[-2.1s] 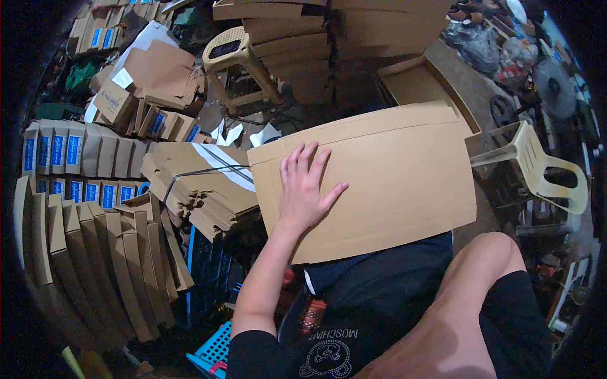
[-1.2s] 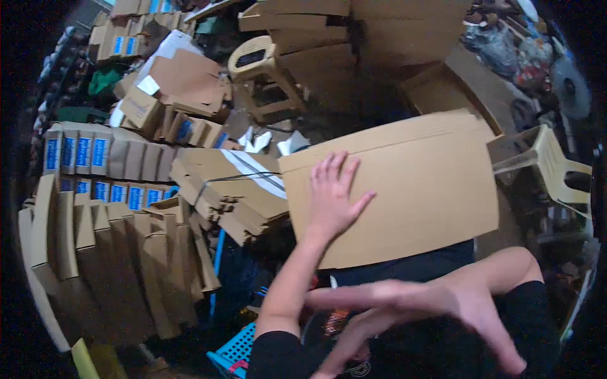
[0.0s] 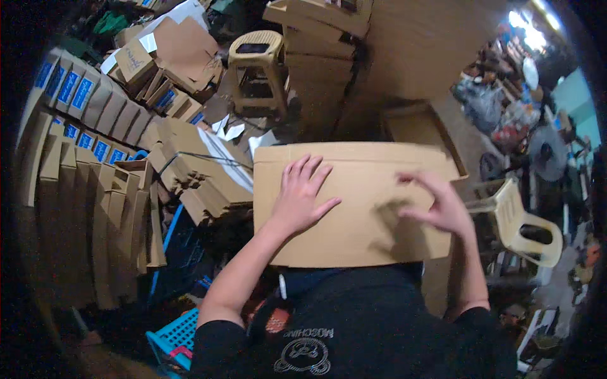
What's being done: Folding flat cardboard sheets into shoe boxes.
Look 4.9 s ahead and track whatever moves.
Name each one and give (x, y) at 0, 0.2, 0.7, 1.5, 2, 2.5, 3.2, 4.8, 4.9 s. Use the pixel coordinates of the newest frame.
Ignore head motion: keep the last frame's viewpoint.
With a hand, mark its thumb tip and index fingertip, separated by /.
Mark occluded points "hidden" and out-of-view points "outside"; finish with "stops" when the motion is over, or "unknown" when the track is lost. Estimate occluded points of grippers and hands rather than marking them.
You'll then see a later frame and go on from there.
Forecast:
brown cardboard box blank: (351, 204) (351, 204) (345, 207) (343, 202) (357, 191) (344, 190) (354, 200) (355, 186) (349, 180)
left hand: (336, 204)/(328, 169) (321, 195)/(310, 159) (286, 177)/(260, 144) (262, 158)/(259, 145) (262, 147)/(267, 132) (229, 149)/(254, 136) (243, 159)/(264, 164) (315, 215)/(314, 212) (325, 227)/(332, 219)
right hand: (400, 215)/(401, 175) (415, 190)/(427, 156) (418, 191)/(442, 161) (450, 171)/(461, 151) (352, 272)/(348, 232) (379, 230)/(374, 223) (438, 240)/(429, 214) (407, 225)/(403, 211) (405, 221)/(399, 207)

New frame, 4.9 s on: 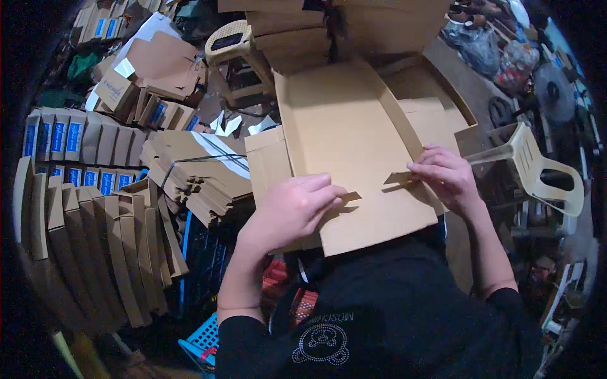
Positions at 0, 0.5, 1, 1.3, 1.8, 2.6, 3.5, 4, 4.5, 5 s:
brown cardboard box blank: (349, 147) (342, 123) (342, 124) (340, 128) (346, 141) (344, 119) (341, 117) (337, 116) (340, 114) (342, 113)
left hand: (334, 201)/(340, 191) (334, 196)/(355, 179) (333, 197)/(355, 188) (321, 191)/(335, 175) (327, 183)/(340, 168) (339, 204)/(351, 190) (350, 187)/(345, 177) (352, 195)/(346, 185) (355, 196)/(346, 190) (352, 195)/(337, 190)
right hand: (420, 180)/(409, 166) (408, 178)/(397, 167) (412, 183)/(400, 172) (416, 188)/(404, 171) (415, 181)/(408, 164) (416, 186)/(405, 177) (389, 179)/(394, 175) (391, 188)/(381, 172) (389, 186)/(390, 179) (390, 182)/(398, 175)

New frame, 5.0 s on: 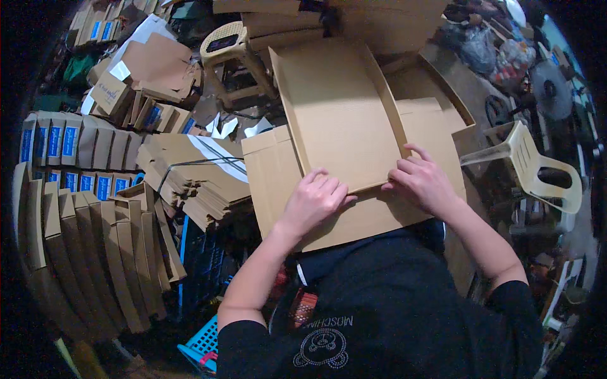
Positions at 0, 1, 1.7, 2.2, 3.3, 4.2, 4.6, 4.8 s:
brown cardboard box blank: (340, 116) (349, 150) (350, 146) (359, 144) (350, 126) (353, 118) stops
left hand: (350, 199)/(335, 193) (343, 208)/(324, 177) (284, 156)/(273, 121) (284, 179)/(296, 169) (329, 189)/(339, 181) (331, 197)/(351, 183) (332, 198)/(353, 182) (342, 197)/(355, 184)
right hand: (388, 185)/(396, 178) (439, 156)/(431, 152) (410, 179)/(394, 172) (399, 217)/(393, 191) (408, 197)/(397, 174) (416, 185)/(398, 168) (413, 184)/(396, 175) (410, 184)/(396, 177)

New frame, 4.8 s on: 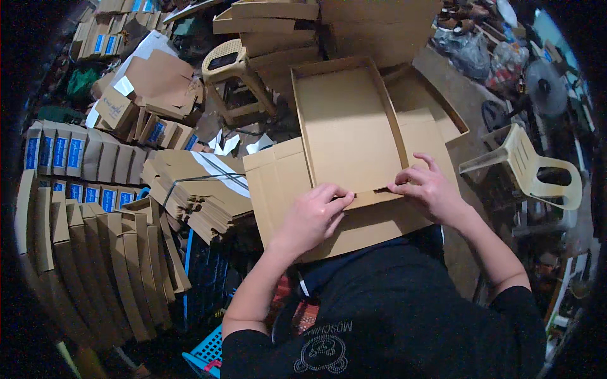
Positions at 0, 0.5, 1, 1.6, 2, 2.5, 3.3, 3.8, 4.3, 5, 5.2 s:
brown cardboard box blank: (349, 129) (342, 131) (342, 131) (343, 133) (343, 135) (350, 140) (357, 140) (488, 91) (450, 105) (418, 94) (418, 94)
left hand: (340, 210)/(353, 196) (350, 197)/(346, 189) (352, 206)/(352, 194) (352, 209)/(344, 206) (355, 210)/(336, 210) (355, 225)/(337, 202) (339, 220)/(328, 215) (314, 199)/(305, 160) (314, 203)/(306, 163) (297, 190)/(287, 157) (274, 177)/(255, 150)
right hand: (407, 194)/(393, 187) (386, 186)/(389, 174) (393, 200)/(380, 189) (390, 199)/(383, 194) (387, 198)/(391, 190) (396, 181)/(403, 145) (419, 157)/(418, 155) (533, 122)/(532, 112) (488, 100)/(488, 97) (470, 120)/(470, 115) (454, 141)/(457, 134)

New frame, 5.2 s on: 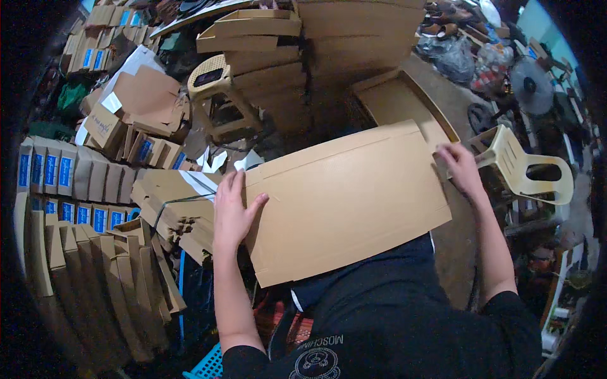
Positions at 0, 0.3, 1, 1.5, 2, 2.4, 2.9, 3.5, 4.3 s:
brown cardboard box blank: (343, 201) (338, 205) (335, 201) (328, 185) (319, 156) (340, 136) (335, 181) (333, 185) (332, 170)
left hand: (264, 195)/(243, 168) (269, 193)/(242, 167) (249, 186)/(231, 172) (214, 179)/(197, 169) (162, 212)/(142, 205) (197, 175)/(191, 166) (202, 207)/(212, 165) (209, 227)/(235, 206) (234, 198)/(247, 186)
right hand: (442, 149)/(444, 142) (430, 173)/(436, 156) (425, 176)/(436, 142) (439, 159)/(445, 130) (464, 137)/(476, 111) (459, 142)/(439, 131) (424, 127)/(409, 124) (402, 177)/(415, 127) (410, 146)/(412, 133)

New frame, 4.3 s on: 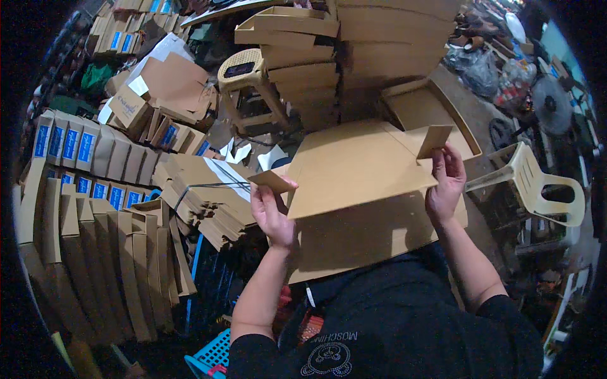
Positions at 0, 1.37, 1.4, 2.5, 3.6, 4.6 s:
brown cardboard box blank: (360, 168) (345, 162) (345, 161) (365, 182) (358, 160) (356, 159)
left hand: (261, 187)/(274, 177) (328, 216)/(347, 202) (328, 217)/(347, 203) (351, 226)/(365, 212) (365, 236)/(364, 230) (365, 244)/(369, 230)
right hand: (434, 152)/(437, 140) (411, 200)/(397, 190) (412, 200)/(398, 189) (425, 234)/(418, 201) (411, 225)/(410, 217) (405, 233)/(397, 222)

